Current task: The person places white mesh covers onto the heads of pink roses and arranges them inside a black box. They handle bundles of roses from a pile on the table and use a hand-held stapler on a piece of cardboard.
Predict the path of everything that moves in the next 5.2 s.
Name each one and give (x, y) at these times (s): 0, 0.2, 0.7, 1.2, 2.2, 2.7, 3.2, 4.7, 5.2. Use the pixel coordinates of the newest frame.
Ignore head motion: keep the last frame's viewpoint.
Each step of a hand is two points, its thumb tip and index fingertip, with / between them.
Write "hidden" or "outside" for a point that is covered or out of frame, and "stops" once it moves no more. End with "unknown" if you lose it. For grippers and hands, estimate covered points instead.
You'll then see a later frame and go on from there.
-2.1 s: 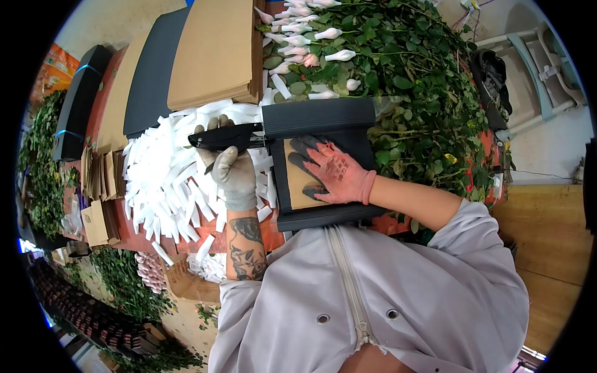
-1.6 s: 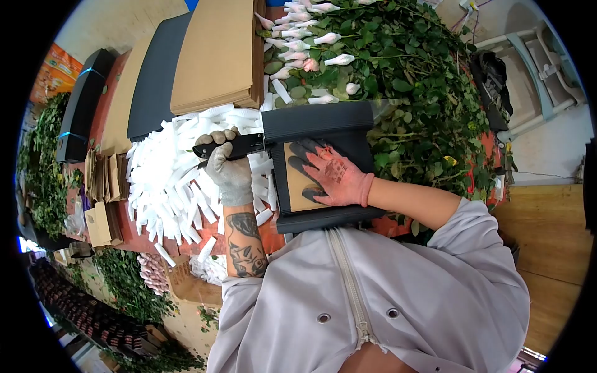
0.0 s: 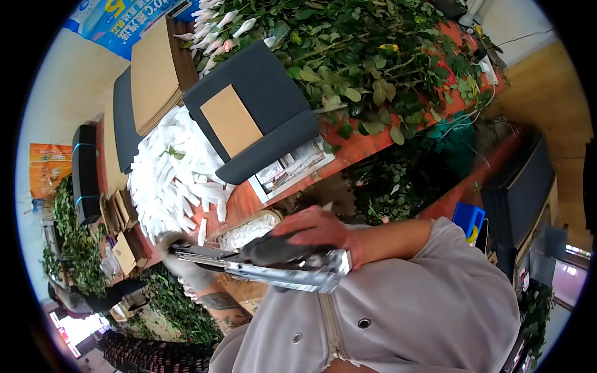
black hand-held stapler: (257, 267) (252, 263) (245, 295) (218, 277) (221, 276) (207, 259) (207, 263) (204, 266) (208, 269)
left hand: (160, 240)/(168, 236) (233, 283)/(234, 244) (216, 290)/(218, 289) (198, 269)/(198, 264) (198, 268)/(201, 267) (212, 250)/(214, 248) (215, 253)/(214, 257) (183, 263)/(190, 263) (187, 266)/(193, 265)
right hand: (295, 275)/(274, 238) (279, 275)/(263, 245) (292, 167)/(293, 164) (286, 177)/(279, 175) (283, 177)/(275, 166) (230, 243)/(212, 232) (240, 252)/(219, 239) (272, 209)/(264, 198) (276, 182)/(264, 173)

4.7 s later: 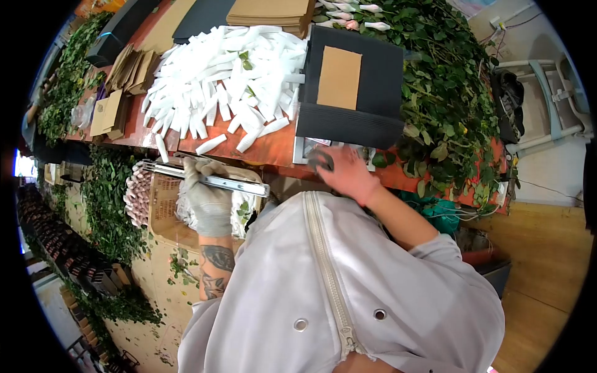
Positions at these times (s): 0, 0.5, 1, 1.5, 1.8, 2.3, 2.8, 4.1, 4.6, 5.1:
black hand-held stapler: (207, 179) (206, 185) (208, 183) (212, 183) (212, 186) (215, 186) (233, 165) (229, 168) (232, 170) (228, 166)
left hand: (186, 160)/(195, 165) (185, 166)/(193, 169) (187, 166)/(195, 167) (194, 165)/(201, 168) (194, 167)/(201, 174) (197, 167)/(204, 173) (254, 159)/(249, 161) (249, 162)/(241, 168) (246, 158)/(243, 163) (251, 163)/(242, 160)
right hand: (316, 172)/(314, 159) (317, 155)/(311, 139) (313, 149)/(308, 131) (316, 153)/(314, 143) (317, 155)/(315, 142) (315, 145)/(309, 133) (271, 162)/(276, 172) (270, 170)/(252, 154) (268, 183)/(258, 158) (267, 159)/(263, 153)

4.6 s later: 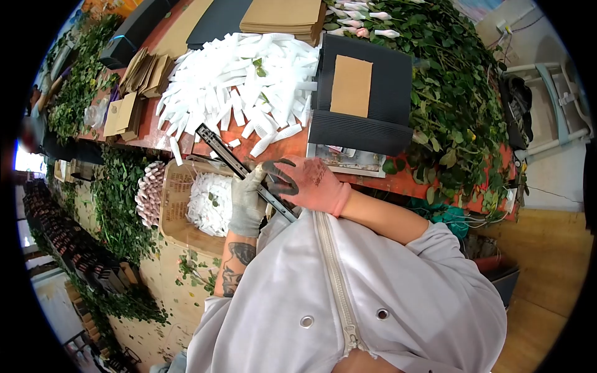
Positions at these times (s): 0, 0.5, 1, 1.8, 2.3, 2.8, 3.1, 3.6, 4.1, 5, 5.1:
black hand-held stapler: (246, 173) (243, 170) (233, 172) (224, 171) (200, 184) (213, 182) (218, 176) (251, 174) (241, 174) (249, 169) (252, 166)
strip of staples: (268, 173) (268, 165) (273, 159) (287, 185) hidden hidden hidden hidden hidden hidden hidden
strip of staples: hidden hidden hidden hidden hidden hidden hidden (288, 159) (268, 170) (272, 164) (274, 163)
left hand: (260, 162)/(257, 167) (266, 167)/(257, 164) (237, 158)/(239, 165) (215, 150)/(220, 153) (180, 165)/(186, 171) (192, 164)/(198, 169) (199, 157)/(205, 160) (260, 160)/(259, 162) (259, 163)/(255, 168) (266, 161)/(259, 162) (270, 162)/(263, 162)
right hand: (281, 187)/(272, 162) (281, 163)/(277, 158) (285, 164)/(278, 161) (305, 202)/(300, 179) (349, 176)/(353, 161) (365, 169)/(370, 156) (357, 155)/(369, 141) (296, 161)/(287, 160) (272, 163)/(264, 161) (278, 173)/(279, 154) (278, 173)/(281, 153)

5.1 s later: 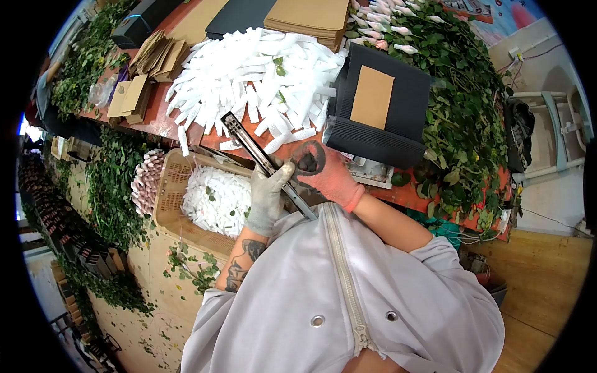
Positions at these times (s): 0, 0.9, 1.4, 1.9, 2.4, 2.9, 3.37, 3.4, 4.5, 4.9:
black hand-held stapler: (269, 166) (237, 179) (241, 178) (241, 178) (240, 179) (252, 181) (253, 179) (255, 180) (255, 213) (280, 139)
strip of staples: (292, 165) (307, 189) (302, 192) (301, 193) hidden hidden hidden hidden hidden hidden
left hand: (288, 163)/(280, 163) (226, 158)/(231, 158) (234, 157)/(243, 156) (236, 157)/(244, 156) (235, 161)/(241, 159) (234, 161)/(241, 161) (264, 198)/(255, 184) (271, 207)/(258, 186) (223, 212)/(263, 191) (234, 158)/(280, 130)
right hand: (296, 176)/(300, 155) (322, 204)/(322, 183) (317, 210)/(312, 190) (318, 210)/(312, 192) (316, 210)/(311, 193) (307, 207)/(301, 173) (292, 196)/(287, 187) (292, 196)/(287, 187) (285, 212)/(263, 193) (311, 195)/(327, 127)

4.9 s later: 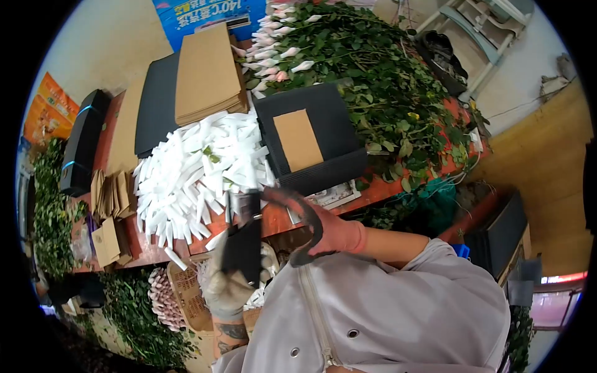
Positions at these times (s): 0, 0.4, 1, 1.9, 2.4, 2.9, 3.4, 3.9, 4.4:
black hand-held stapler: (243, 238) (366, 171) (357, 145) (202, 156) (216, 128) (218, 124) (226, 122) (230, 157) (222, 171)
left hand: (222, 274)/(239, 228) (331, 203)/(322, 178) (347, 174)/(352, 126) (199, 159)/(185, 152) (223, 131)/(200, 123) (222, 127)/(199, 121) (228, 124)/(210, 116) (230, 159)/(223, 129) (218, 176)/(219, 147)
right hand: (290, 261)/(269, 208) (353, 195)/(334, 162) (345, 189)/(317, 180) (322, 162)/(307, 148) (310, 156)/(296, 144) (315, 166)/(300, 143) (313, 165)/(295, 143) (306, 154)/(290, 135) (315, 159)/(300, 142)

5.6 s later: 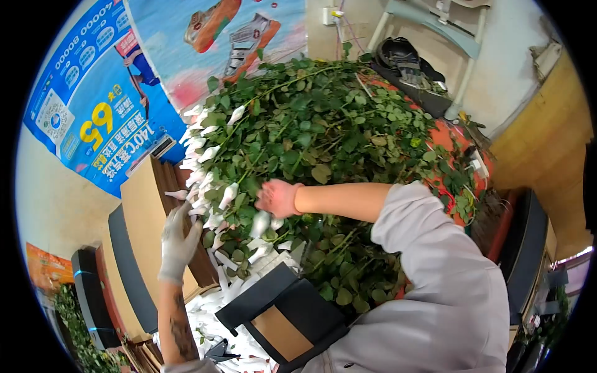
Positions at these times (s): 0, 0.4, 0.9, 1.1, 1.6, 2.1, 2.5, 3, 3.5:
rose with white mesh cover: (237, 115) (237, 115) (245, 44) (239, 166) (239, 166) (239, 166) hidden hidden hidden
bunch of mesh-covered roses: (198, 121) (198, 121) (198, 121) (198, 121) (201, 120) (211, 104) (211, 174) (210, 177) (202, 140)
left hand: (197, 229)/(190, 210) (181, 234)/(161, 222) (182, 235)/(161, 222) (182, 235)/(161, 223) (181, 235)/(161, 221) (181, 235)/(161, 221) (180, 232)/(160, 220) (212, 182)/(204, 171) (189, 138)/(187, 129)
right hand: (271, 206)/(262, 200) (252, 100)/(246, 94) (278, 55)/(274, 45) (249, 111)/(237, 89) (241, 105)/(240, 91) (255, 78)/(248, 76) (262, 158)/(256, 132) (273, 171)/(272, 165) (240, 122)/(228, 111)

